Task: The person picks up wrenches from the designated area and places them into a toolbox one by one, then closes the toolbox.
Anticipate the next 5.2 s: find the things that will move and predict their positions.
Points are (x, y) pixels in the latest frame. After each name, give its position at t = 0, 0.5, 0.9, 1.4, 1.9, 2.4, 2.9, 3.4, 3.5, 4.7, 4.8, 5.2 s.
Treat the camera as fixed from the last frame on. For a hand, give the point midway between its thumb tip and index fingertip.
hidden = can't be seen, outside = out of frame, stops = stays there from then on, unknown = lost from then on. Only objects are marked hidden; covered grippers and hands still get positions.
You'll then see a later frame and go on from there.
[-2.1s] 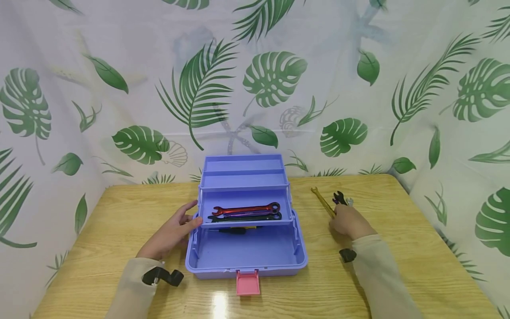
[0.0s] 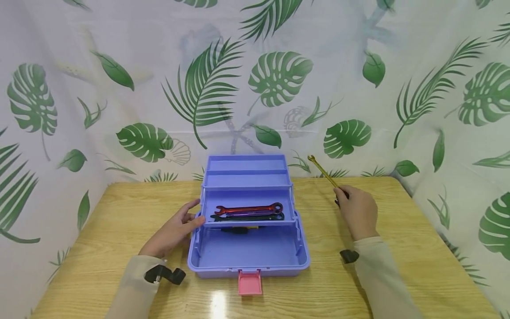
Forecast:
gold wrench: (327, 175) (299, 182) (285, 195) (282, 202) (272, 207) (260, 208) (254, 212) (254, 215) stops
right hand: (335, 187) (316, 186) (305, 194) (301, 202) (294, 205) (281, 203) (277, 208) (275, 212) (275, 211) (307, 193) (309, 194) (319, 198)

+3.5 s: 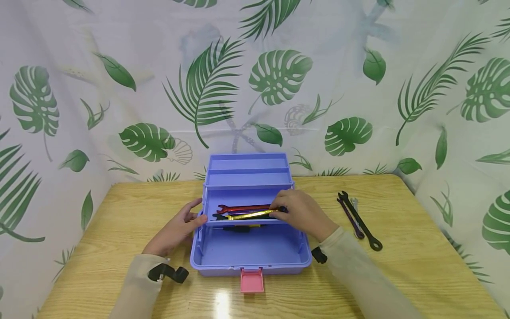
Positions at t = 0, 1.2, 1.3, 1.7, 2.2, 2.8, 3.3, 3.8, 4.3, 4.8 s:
large black wrench: (360, 221) (360, 221) (360, 221) (360, 221) (360, 221) (360, 221) (359, 220) (360, 220) (358, 214) (354, 203)
right hand: (277, 209) (309, 191) (311, 192) (320, 196) (327, 198) (352, 204) (367, 224) (374, 234) (368, 228) (365, 216)

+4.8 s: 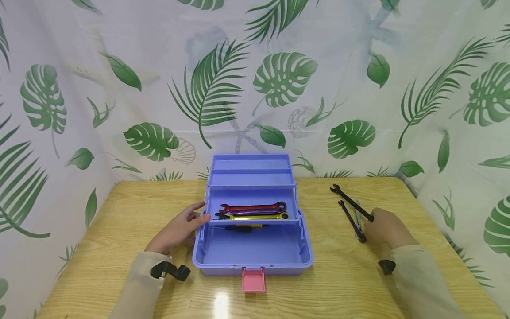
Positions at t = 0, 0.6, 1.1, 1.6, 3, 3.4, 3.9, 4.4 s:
large black wrench: (356, 206) (351, 197) (346, 198) (343, 198) (333, 194) (337, 193) (324, 194) (307, 199)
right hand: (367, 218) (361, 207) (357, 203) (357, 204) (354, 198) (358, 197) (347, 197) (326, 199)

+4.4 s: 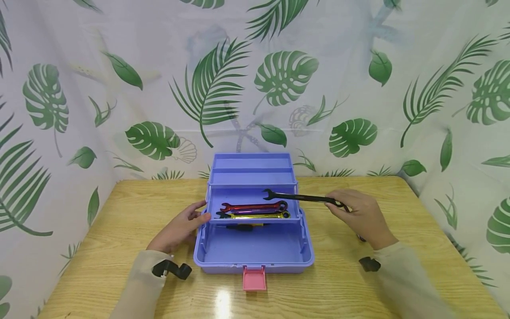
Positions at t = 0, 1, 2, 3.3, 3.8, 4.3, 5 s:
large black wrench: (308, 198) (271, 205) (260, 205) stops
right hand: (328, 199) (296, 201) (287, 201) (344, 202) (361, 233) stops

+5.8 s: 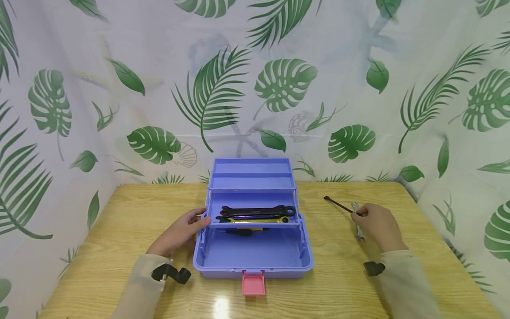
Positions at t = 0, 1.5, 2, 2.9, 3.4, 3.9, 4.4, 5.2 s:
small purple wrench: (343, 207) (336, 210) (338, 193) (302, 197) (289, 209) (268, 216) (263, 216) (263, 218)
right hand: (353, 211) (347, 218) (348, 201) (322, 200) (311, 207) (293, 213) (289, 211) (310, 203)

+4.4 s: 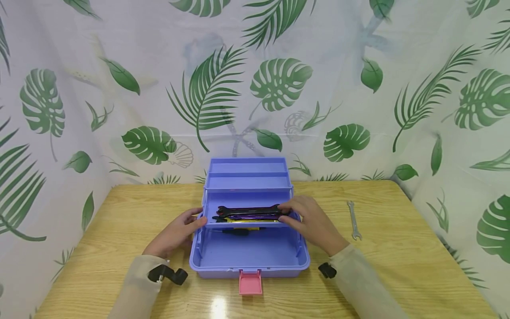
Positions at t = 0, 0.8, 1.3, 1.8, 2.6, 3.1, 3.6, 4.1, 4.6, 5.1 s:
small silver wrench: (354, 221) (354, 221) (354, 221) (354, 221) (345, 210) (344, 215) (345, 216) (339, 215) (344, 211) (339, 205)
right hand: (285, 210) (306, 202) (309, 203) (310, 208) (341, 215) (351, 224) (352, 231) (352, 227) (350, 218) (347, 209)

